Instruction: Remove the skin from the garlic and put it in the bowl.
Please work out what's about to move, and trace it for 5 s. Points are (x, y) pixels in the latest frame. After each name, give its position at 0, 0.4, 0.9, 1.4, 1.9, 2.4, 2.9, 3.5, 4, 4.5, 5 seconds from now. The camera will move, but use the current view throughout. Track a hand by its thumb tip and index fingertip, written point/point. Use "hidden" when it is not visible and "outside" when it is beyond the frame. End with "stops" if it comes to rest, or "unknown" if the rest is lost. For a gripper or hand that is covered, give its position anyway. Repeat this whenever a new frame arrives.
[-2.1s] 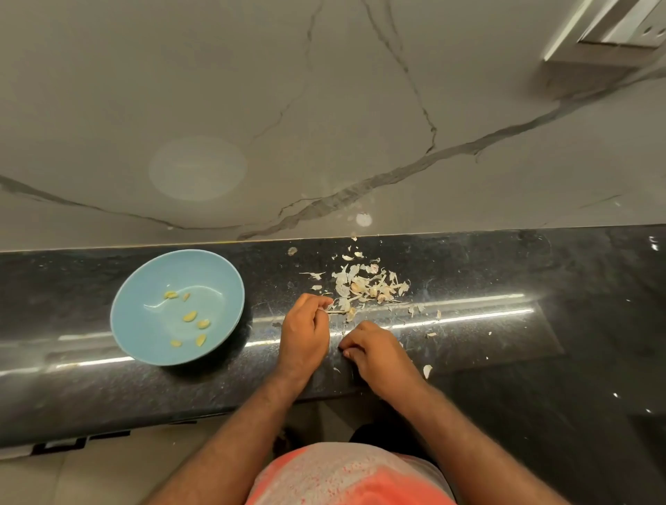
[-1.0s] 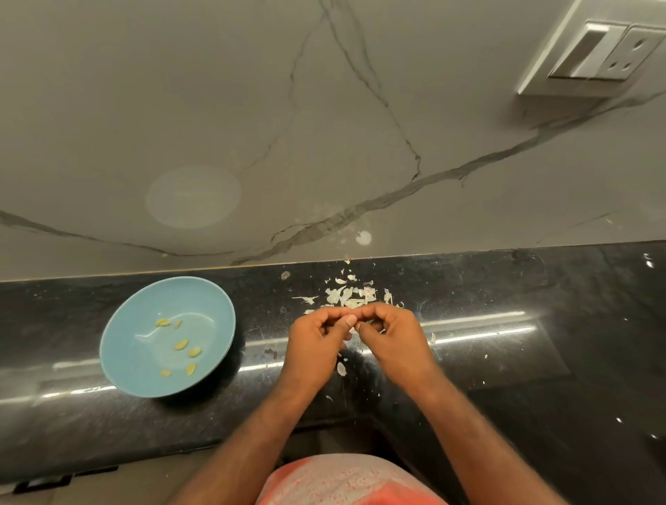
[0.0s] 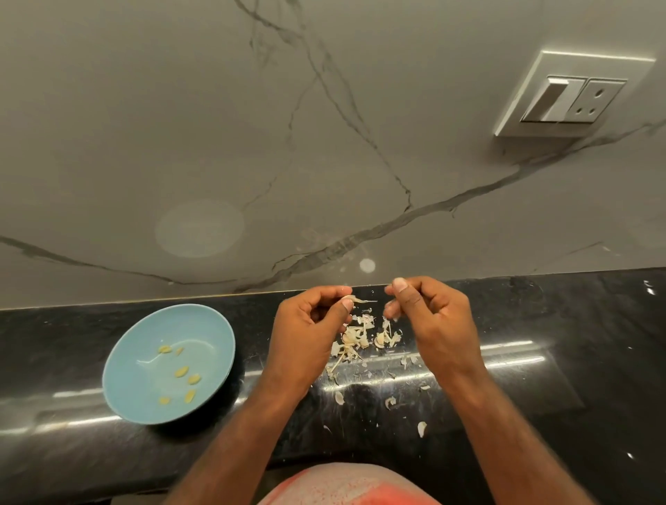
small garlic clove: (350, 301) (352, 292) (348, 285) (346, 285) (369, 285) (377, 280) (370, 282) (381, 285) (376, 300) (371, 286) (367, 290)
left hand: (347, 300)/(350, 289) (348, 293)/(351, 278) (345, 288)/(348, 275) (343, 290)/(346, 275) (370, 290)/(370, 277) (377, 285)/(380, 276) (369, 287)/(372, 275) (379, 288)/(387, 279) (369, 303)/(377, 292) (365, 291)/(369, 277) (367, 294)/(369, 286)
right hand: (400, 283)/(389, 291) (414, 273)/(387, 295) (389, 293)/(402, 261) (398, 278)/(402, 274) (376, 293)/(370, 286) (386, 288)/(381, 282) (401, 279)/(386, 282) (387, 286)/(386, 295) (364, 301)/(380, 314) (397, 272)/(393, 284) (376, 292)/(372, 295)

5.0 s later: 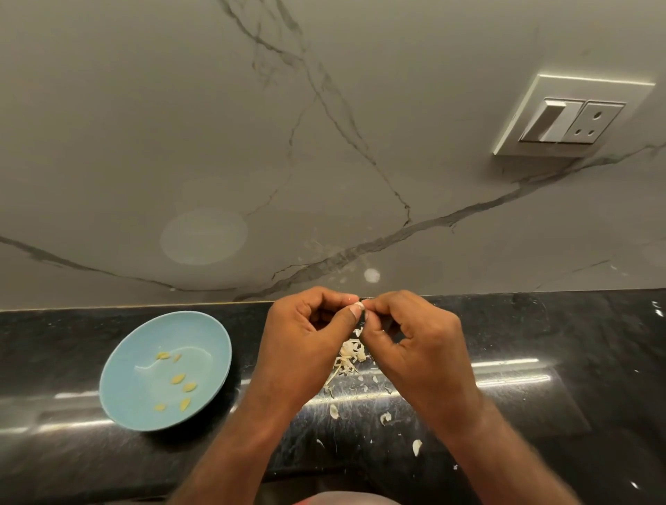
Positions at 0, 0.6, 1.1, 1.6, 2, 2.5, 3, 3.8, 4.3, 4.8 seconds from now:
left hand: (360, 310)/(362, 302) (355, 313)/(364, 303) (345, 304)/(349, 291) (356, 308)/(359, 292) (360, 309)/(365, 299) (352, 297)/(362, 284) (343, 296)/(359, 296) (360, 303)/(369, 284) (368, 313)/(378, 295) (364, 308)/(375, 291)
right hand: (369, 307)/(365, 310) (361, 308)/(367, 313) (381, 308)/(378, 297) (366, 308)/(361, 306) (366, 311)/(363, 312) (360, 297)/(358, 303) (357, 318)/(350, 322) (366, 309)/(363, 306) (367, 309)/(366, 315) (361, 303)/(365, 312)

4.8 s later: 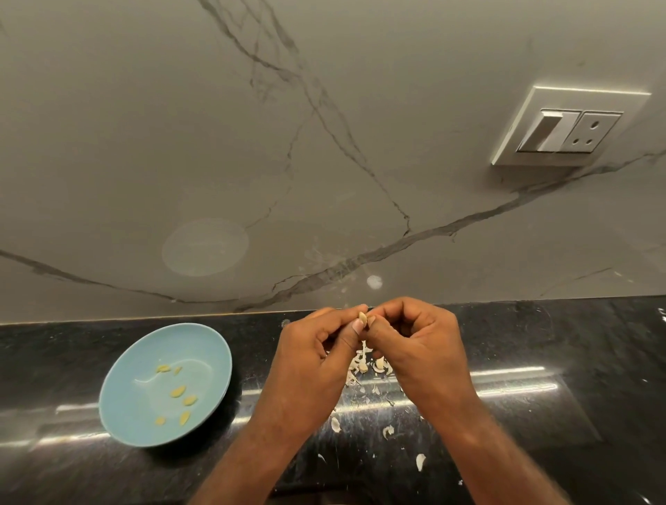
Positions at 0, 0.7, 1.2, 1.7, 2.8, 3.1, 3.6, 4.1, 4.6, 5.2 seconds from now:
small garlic clove: (363, 318) (352, 314) (349, 321) (353, 319) (359, 317) (353, 320) (363, 312) (363, 315) (360, 318) (355, 323)
left hand: (363, 321)/(374, 305) (352, 319)/(358, 304) (356, 321)/(357, 323) (359, 321)/(358, 326) (362, 318)/(366, 312) (353, 322)/(361, 315) (338, 300)/(356, 312) (355, 311)/(357, 324) (358, 319)/(362, 317) (357, 323)/(358, 329)
right hand: (361, 317)/(365, 326) (358, 324)/(352, 305) (357, 329)/(350, 313) (356, 326)/(350, 313) (367, 320)/(362, 309) (356, 326)/(352, 312) (371, 317)/(366, 306) (369, 323)/(364, 311) (369, 324)/(362, 313) (363, 325)/(357, 318)

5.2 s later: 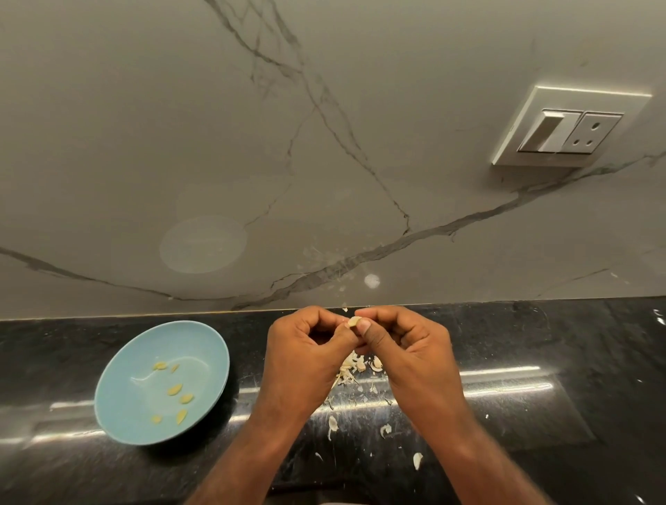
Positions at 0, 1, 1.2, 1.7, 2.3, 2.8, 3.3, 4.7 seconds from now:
small garlic clove: (354, 322) (349, 324) (354, 323) (392, 295) (367, 310) (360, 315) (362, 314) (358, 318)
left hand: (357, 322)/(357, 328) (350, 323)/(350, 332) (353, 320)/(356, 331) (336, 315)/(344, 325) (359, 315)/(358, 303) (356, 318)/(364, 311) (359, 319)/(363, 312) (363, 320)/(358, 324)
right hand: (362, 324)/(356, 316) (356, 330)/(350, 317) (360, 329)/(353, 319) (394, 303)/(385, 294) (370, 318)/(361, 304) (367, 322)/(362, 314) (369, 321)/(362, 313) (360, 328)/(357, 322)

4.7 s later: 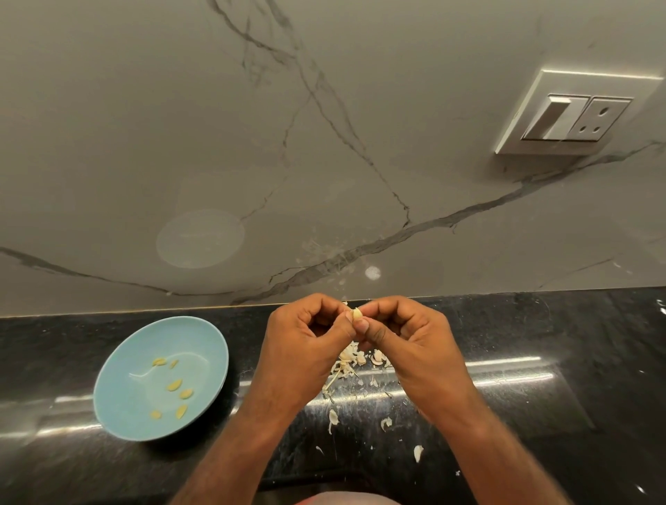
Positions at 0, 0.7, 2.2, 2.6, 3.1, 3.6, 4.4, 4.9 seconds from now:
small garlic clove: (357, 313) (367, 309) (353, 323) (363, 312) (371, 313) (355, 324) (319, 350) (195, 376)
left hand: (362, 315)/(358, 319) (338, 306)/(341, 318) (351, 323)/(359, 326) (334, 312)/(342, 323) (353, 318)/(362, 301) (350, 329)/(352, 323) (263, 361)/(276, 355) (275, 387)/(281, 399)
right hand: (359, 323)/(356, 317) (375, 313)/(362, 299) (357, 333)/(351, 320) (363, 317)/(360, 305) (371, 310)/(369, 311) (357, 311)/(352, 328) (321, 316)/(296, 335) (217, 316)/(209, 324)

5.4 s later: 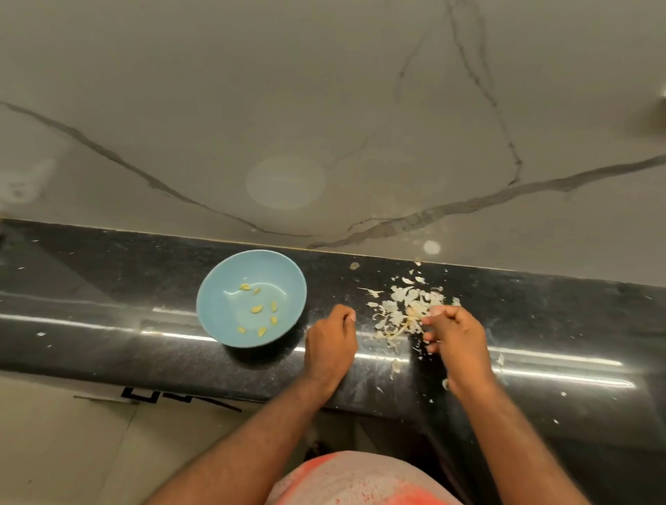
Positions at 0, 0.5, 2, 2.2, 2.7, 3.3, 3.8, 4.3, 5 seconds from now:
garlic clove with long papery tip: hidden (414, 319) (448, 319) (436, 309) (425, 315) (443, 299) (439, 294) (433, 301) (433, 303)
left hand: (351, 313)/(353, 318) (384, 313)/(380, 317) (404, 307)/(409, 310) (437, 308)/(439, 312) (419, 314)/(421, 314) (439, 296)/(438, 298) (441, 301)/(443, 298) (437, 312)/(435, 306) (422, 306)/(427, 300)
right hand: (433, 313)/(429, 315) (427, 324)/(417, 319) (453, 320)/(451, 313) (441, 313)/(438, 303) (425, 319)/(420, 315) (441, 305)/(441, 292) (442, 300)/(434, 292) (435, 310)/(428, 301) (442, 307)/(430, 306)

